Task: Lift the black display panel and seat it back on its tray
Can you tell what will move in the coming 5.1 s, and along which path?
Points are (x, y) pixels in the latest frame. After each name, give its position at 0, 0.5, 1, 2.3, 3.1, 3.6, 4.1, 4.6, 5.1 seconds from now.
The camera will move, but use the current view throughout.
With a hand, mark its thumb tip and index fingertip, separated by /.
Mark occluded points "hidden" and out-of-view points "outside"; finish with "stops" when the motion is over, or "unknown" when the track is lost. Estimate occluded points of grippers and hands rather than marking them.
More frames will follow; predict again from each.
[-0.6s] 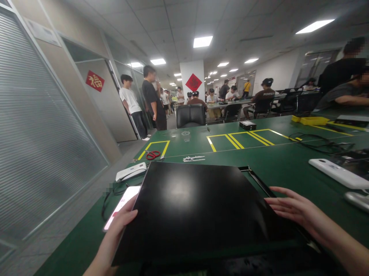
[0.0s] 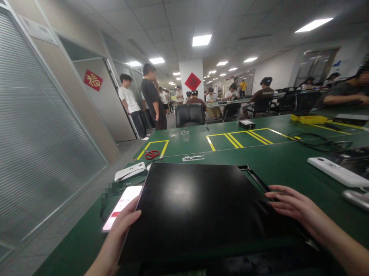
black display panel: (203, 207) (205, 207) (211, 210) (212, 210) (214, 209) (215, 207) (215, 207) (215, 211) (216, 213)
left hand: (142, 206)/(147, 194) (148, 206)/(150, 194) (155, 208)/(159, 194) (162, 215)/(162, 199) (169, 212)/(162, 197) (165, 208)/(162, 197) (160, 212)/(159, 205) (161, 215)/(161, 206) (161, 217)/(162, 206)
right hand: (274, 193)/(270, 187) (276, 193)/(272, 191) (279, 192)/(277, 190) (277, 199)/(273, 199) (279, 201)/(270, 194) (287, 205)/(269, 194) (288, 206)/(268, 194) (284, 205)/(266, 196) (284, 206)/(266, 196)

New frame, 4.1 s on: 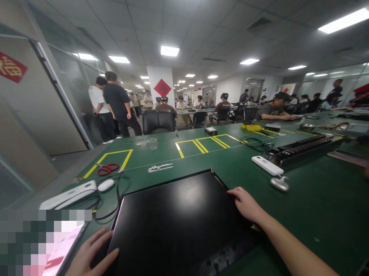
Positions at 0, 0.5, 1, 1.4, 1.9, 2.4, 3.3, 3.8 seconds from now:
left hand: (111, 246)/(112, 235) (112, 250)/(113, 237) (112, 252)/(115, 236) (107, 253)/(106, 238) (98, 259)/(97, 270) (100, 256)/(88, 272) (108, 239)/(99, 240) (114, 237)/(109, 229)

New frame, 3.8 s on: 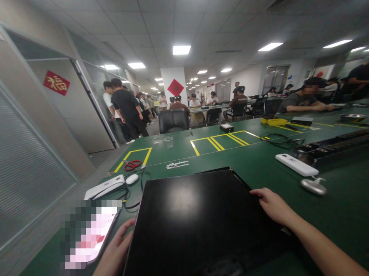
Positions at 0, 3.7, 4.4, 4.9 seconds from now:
black display panel: (195, 212) (276, 169) (271, 168) (270, 168)
left hand: (144, 224)/(138, 217) (146, 242)/(154, 234) (148, 246)/(156, 238) (148, 246)/(156, 238)
right hand: (261, 199)/(248, 194) (295, 181)/(316, 191) (284, 181)/(299, 182) unknown

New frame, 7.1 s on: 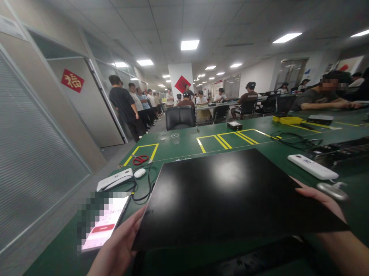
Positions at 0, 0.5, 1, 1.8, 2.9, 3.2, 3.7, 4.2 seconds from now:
black display panel: (222, 195) (200, 203) (192, 210) (195, 210) (197, 210) stops
left hand: (136, 214)/(149, 205) (126, 217)/(130, 201) (128, 217)/(134, 202) (132, 218)/(137, 201) (135, 223)/(139, 201) (138, 225)/(139, 202) (137, 227)/(139, 207) (138, 227)/(139, 208)
right hand: (291, 186)/(276, 170) (271, 192)/(256, 180) (265, 191)/(260, 183) (265, 187)/(262, 182) stops

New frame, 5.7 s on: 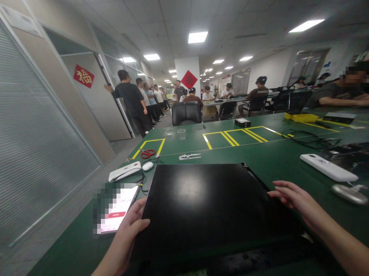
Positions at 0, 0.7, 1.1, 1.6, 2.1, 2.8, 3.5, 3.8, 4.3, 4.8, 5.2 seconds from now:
black display panel: (208, 206) (209, 206) (209, 206) (210, 206) (210, 207) (212, 209) stops
left hand: (152, 217)/(152, 198) (156, 217)/(155, 199) (157, 217)/(156, 197) (159, 216)/(157, 198) (157, 220)/(155, 201) (160, 223)/(158, 204) (161, 227)/(159, 211) (161, 226)/(160, 210) (163, 215)/(161, 209) stops
right hand: (274, 185)/(273, 183) (274, 186)/(272, 183) (274, 186)/(272, 184) (274, 186)/(273, 184) (274, 187)/(274, 188) (272, 192)/(273, 194) (270, 194)/(271, 196) stops

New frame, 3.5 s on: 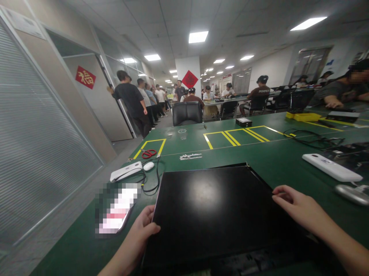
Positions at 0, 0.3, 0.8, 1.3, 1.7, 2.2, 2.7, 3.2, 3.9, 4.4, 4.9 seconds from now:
left hand: (162, 227)/(160, 211) (162, 227)/(161, 210) (163, 216)/(161, 210) (165, 216)/(162, 210) stops

